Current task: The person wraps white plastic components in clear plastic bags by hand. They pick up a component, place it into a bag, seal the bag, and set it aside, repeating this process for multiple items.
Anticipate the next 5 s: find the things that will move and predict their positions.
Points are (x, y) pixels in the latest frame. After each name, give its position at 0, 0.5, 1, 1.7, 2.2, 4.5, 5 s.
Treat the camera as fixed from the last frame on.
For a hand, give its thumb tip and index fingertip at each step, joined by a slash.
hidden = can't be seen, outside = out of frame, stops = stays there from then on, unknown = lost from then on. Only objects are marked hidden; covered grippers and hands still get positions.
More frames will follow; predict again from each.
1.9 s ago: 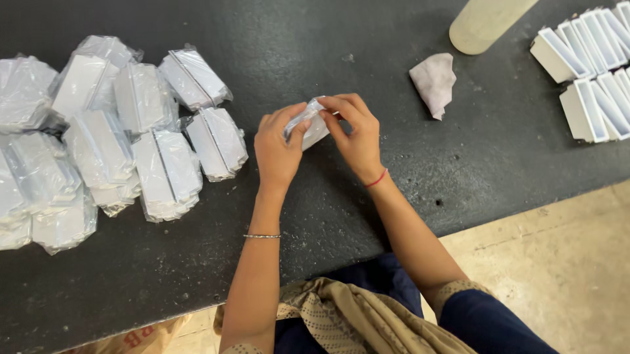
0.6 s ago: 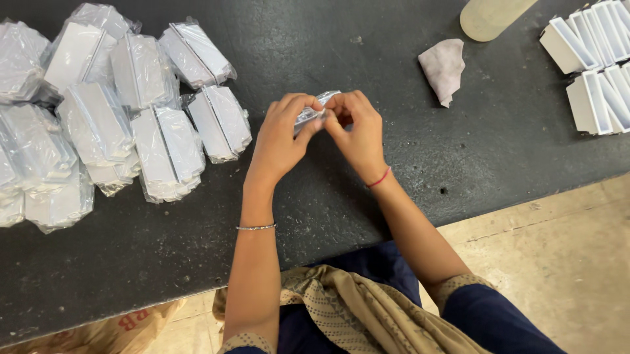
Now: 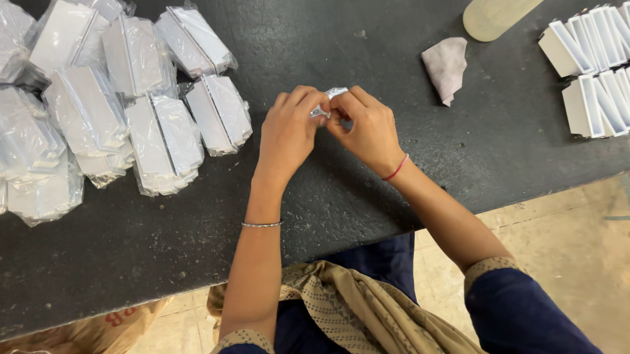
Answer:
right hand: (328, 114)/(330, 106) (334, 108)/(338, 104) (337, 112)/(334, 103) (333, 99)/(338, 98) (333, 103)/(329, 97) unknown

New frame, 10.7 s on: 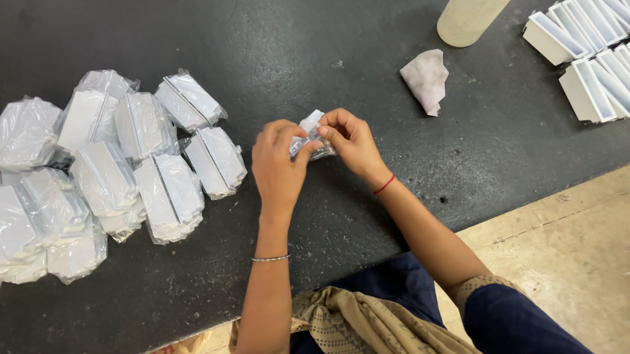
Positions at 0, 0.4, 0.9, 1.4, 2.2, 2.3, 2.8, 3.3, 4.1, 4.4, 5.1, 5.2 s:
clear plastic bag: (310, 138) (303, 133) (300, 129) (302, 119) (316, 131) (309, 128) (307, 128) (315, 140) (350, 148) (358, 148) (338, 156) (330, 152)
white plastic slotted insert: (309, 132) (300, 128) (300, 130) (295, 125) (313, 130) (306, 131) (296, 135) (311, 130) (344, 151) (349, 151) (323, 170) (326, 166)
white plastic tray: hidden hidden hidden hidden hidden hidden hidden (320, 149) (329, 149) (332, 148) (311, 163) (304, 159)
left hand: (313, 140)/(300, 135) (303, 137)/(295, 135) (283, 128)/(274, 130) (287, 128)/(281, 130) (307, 134)/(302, 129) (295, 131)/(289, 131) (300, 134)/(292, 132) (310, 139)/(302, 136) (316, 145)/(306, 132) (335, 149)/(319, 139) (306, 125)/(307, 123) (294, 122)/(297, 121)
right hand: (321, 129)/(320, 128) (320, 134)/(314, 124) (330, 117)/(332, 114) (319, 132)/(310, 118) (337, 122)/(325, 119) (344, 111)/(339, 110) (338, 125)/(334, 121) (326, 133)/(322, 130) (362, 174)/(373, 123) (375, 150)/(373, 144) (337, 160)/(340, 144) (344, 156)/(346, 139)

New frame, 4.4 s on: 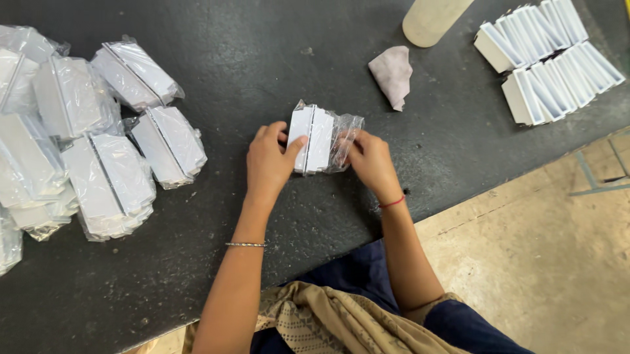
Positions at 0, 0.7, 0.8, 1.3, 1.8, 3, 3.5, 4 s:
clear plastic bag: (326, 139) (307, 145) (299, 141) (268, 128) (283, 136) (253, 147) (251, 145) (226, 109)
white plastic slotted insert: (321, 140) (295, 158) (298, 154) (335, 110) (306, 122) stops
white plastic tray: (299, 138) (289, 144) (282, 140) (256, 131) (275, 130) (315, 94) (325, 89) (325, 89)
left hand: (302, 138)/(286, 128) (275, 111)/(275, 109) (262, 106)/(264, 107) (212, 102)/(224, 107) (234, 103)/(247, 101) (195, 106)/(207, 106) (193, 105)/(207, 104) (209, 103)/(218, 90)
right hand: (343, 141)/(341, 136) (306, 150)/(308, 134) (313, 146)/(315, 128) (344, 97)/(351, 79) (286, 135)/(283, 120) (294, 84)/(307, 55) (265, 147)/(255, 118) (251, 139)/(239, 108)

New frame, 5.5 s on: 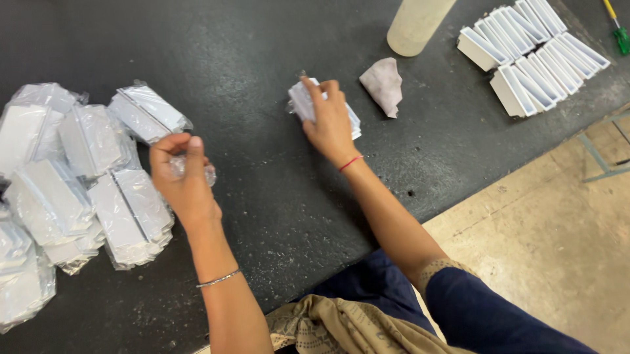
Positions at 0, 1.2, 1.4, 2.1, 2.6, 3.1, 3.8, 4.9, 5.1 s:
clear plastic bag: (187, 169) (258, 158) (255, 158) (256, 164) (259, 162) (257, 161) (264, 163) (272, 164) (276, 164)
bagged pair of white plastic components: (307, 100) (284, 140) (283, 142) (279, 159) (280, 161) (278, 159) (281, 158) stops
left hand: (199, 139)/(186, 138) (270, 142)/(269, 135) (264, 144)/(263, 139) (273, 150)/(274, 141) (281, 152)/(274, 143) (278, 150)/(270, 142) (283, 154)/(277, 145) (289, 157)/(285, 150) (291, 157)/(287, 151)
right hand: (308, 120)/(303, 77) (278, 151)/(276, 133) (278, 152)/(276, 135) (284, 139)/(281, 136) (284, 136)/(284, 135) (283, 145)/(280, 134) (281, 150)/(284, 141) (289, 155)/(294, 145) (292, 153)/(296, 144)

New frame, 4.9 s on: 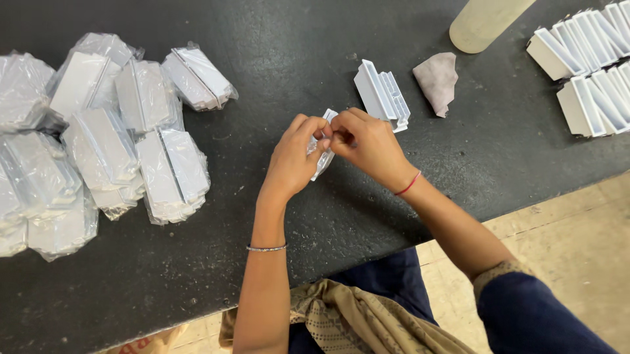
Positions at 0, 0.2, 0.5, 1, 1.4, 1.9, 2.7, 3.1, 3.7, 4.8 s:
left hand: (329, 141)/(326, 133) (331, 141)/(328, 135) (329, 143)/(327, 132) (323, 137)/(318, 125) (328, 139)/(322, 128) (320, 138)/(312, 129) (316, 142)/(311, 132) (318, 141)/(312, 133) (324, 143)/(320, 132) (308, 129)/(304, 128)
right hand: (330, 139)/(337, 130) (333, 138)/(338, 129) (333, 135)/(336, 128) (333, 131)/(331, 124) (333, 134)/(332, 125) (323, 133)/(324, 125) (319, 128)/(323, 126) (327, 132)/(321, 124) (333, 126)/(330, 126) (322, 131)/(324, 128)

